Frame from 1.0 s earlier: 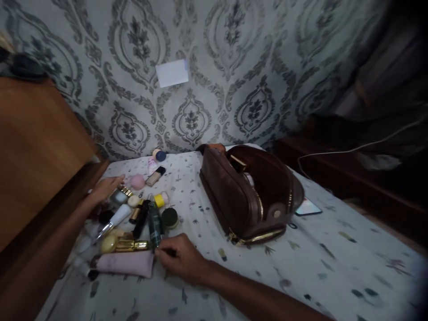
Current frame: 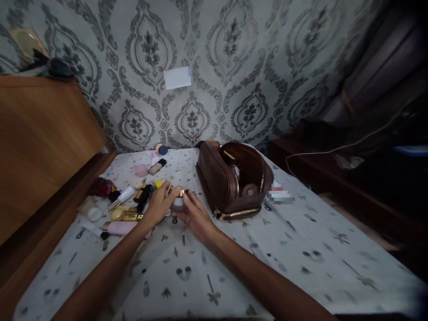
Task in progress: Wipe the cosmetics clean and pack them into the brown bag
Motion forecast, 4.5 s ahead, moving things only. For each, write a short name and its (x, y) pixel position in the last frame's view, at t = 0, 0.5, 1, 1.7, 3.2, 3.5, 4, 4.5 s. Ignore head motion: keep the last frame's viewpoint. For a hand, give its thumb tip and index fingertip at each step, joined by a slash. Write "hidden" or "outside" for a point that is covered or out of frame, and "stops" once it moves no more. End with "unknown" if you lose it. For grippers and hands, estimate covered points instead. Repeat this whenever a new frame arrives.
frosted jar with gold lid: (179, 199) (195, 206) (187, 209) (186, 216) (193, 204) (190, 202) (192, 206) (189, 202)
white wipe: hidden hidden (185, 200) (186, 205) (184, 199) (183, 194) (186, 199) (176, 205)
left hand: (178, 186)/(172, 194) (193, 201)/(201, 196) (182, 196)/(190, 193) (183, 202)/(191, 192) (185, 202)/(182, 185) (183, 201)/(180, 185) (186, 201)/(188, 187) (178, 191)/(182, 193)
right hand: (183, 193)/(178, 190) (195, 195)/(188, 198) (185, 212)/(185, 200) (179, 229)/(181, 203) (190, 212)/(186, 195) (186, 213)/(192, 195) (185, 216)/(190, 198) (187, 214)/(191, 195)

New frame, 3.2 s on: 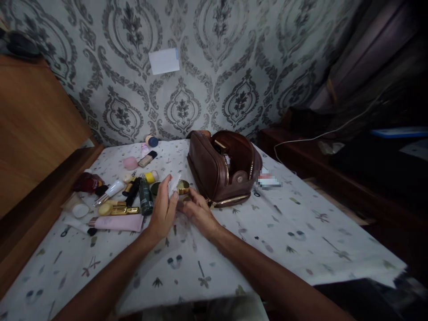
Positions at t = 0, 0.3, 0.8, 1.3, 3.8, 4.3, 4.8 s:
frosted jar with gold lid: (183, 193) (180, 191) (182, 195) (179, 191) (180, 199) (184, 199) (246, 131)
white wipe: (174, 189) (172, 184) (175, 188) (166, 195) (174, 218) (170, 217) hidden
left hand: (174, 191)/(171, 175) (173, 190)/(170, 175) (175, 190)/(178, 176) (167, 180)/(172, 183) (169, 194)/(172, 190) (175, 193)/(177, 196) unknown
right hand: (180, 201)/(176, 185) (176, 202)/(182, 185) (175, 206)/(180, 188) (176, 204)/(181, 185) (188, 191)/(180, 187) (196, 195)/(185, 184) (255, 135)/(256, 122)

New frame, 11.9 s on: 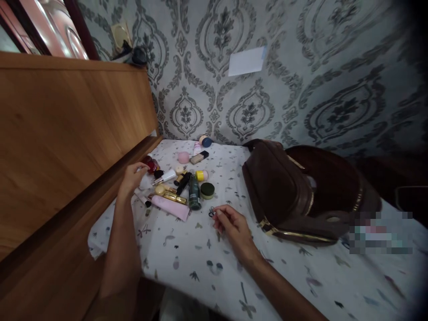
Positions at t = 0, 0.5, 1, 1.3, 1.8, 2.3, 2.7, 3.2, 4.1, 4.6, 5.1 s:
white wipe: (144, 182) hidden hidden hidden hidden (211, 201) (222, 200) (211, 202) (207, 206) (224, 219) (230, 220)
red lip gloss tube: hidden hidden hidden hidden hidden (222, 190) (230, 203) (222, 213) (224, 213) (241, 204) (231, 205)
left hand: (144, 166)/(147, 167) (146, 171)/(149, 172) (151, 157)/(153, 158) (165, 152)/(161, 150) unknown
right hand: (215, 208)/(213, 214) (215, 207)/(213, 213) (214, 208)/(211, 214) (214, 210)/(213, 216) (214, 214)/(215, 218) (241, 212)/(225, 199) (236, 207)/(226, 205) (229, 211)/(213, 210) (218, 217)/(217, 209) (241, 203)/(237, 205) (236, 206)/(222, 207)

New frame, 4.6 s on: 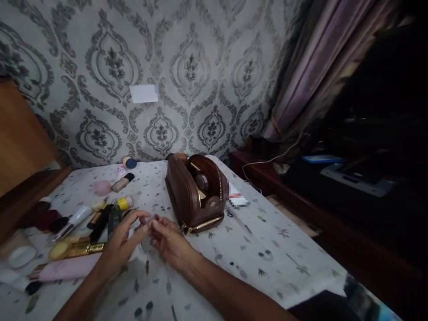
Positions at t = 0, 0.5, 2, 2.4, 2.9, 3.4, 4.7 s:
white wipe: (138, 247) (147, 242) (141, 243) (141, 248) (136, 251) (136, 248) (136, 262)
red lip gloss tube: (154, 221) (146, 227) (148, 225) (150, 220) (141, 237) (152, 220) (149, 242)
left hand: (147, 223)/(150, 219) (147, 224)/(145, 214) (147, 222)/(146, 208) (141, 219)/(148, 215) (141, 218)/(141, 229) (136, 211)/(143, 216) (149, 220)/(145, 237)
right hand: (152, 221)/(154, 222) (145, 228)/(138, 232) (146, 227)/(139, 228) (145, 227)/(144, 227) (138, 250)/(140, 248) (146, 223)/(149, 220) (144, 255)/(140, 244)

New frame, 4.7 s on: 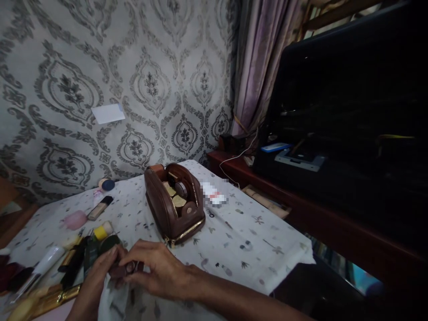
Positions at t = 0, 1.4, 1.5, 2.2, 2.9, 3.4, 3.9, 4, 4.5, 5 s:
white wipe: (111, 297) (139, 261) (139, 256) hidden hidden (129, 265) (125, 277) (123, 274) (131, 266) (131, 243)
red lip gloss tube: (124, 269) (147, 252) (148, 250) (141, 261) (146, 256) (141, 253) (138, 255) (138, 250) (138, 233) (143, 214)
left hand: (121, 245)/(123, 264) (147, 257)/(149, 246) (148, 250)/(150, 243) (133, 254)/(138, 254) (138, 251)/(144, 254) (132, 242)/(139, 250) (128, 238)/(132, 256) (128, 236)/(132, 253) (133, 225)/(138, 228) unknown
right hand: (117, 286)/(112, 275) (134, 267)/(141, 258) (136, 262)/(144, 255) (130, 273)/(133, 264) (138, 267)/(141, 260) (139, 261)/(140, 255) (143, 252)/(143, 248) (144, 247)/(143, 245) (147, 231)/(144, 227) (153, 211)/(152, 207)

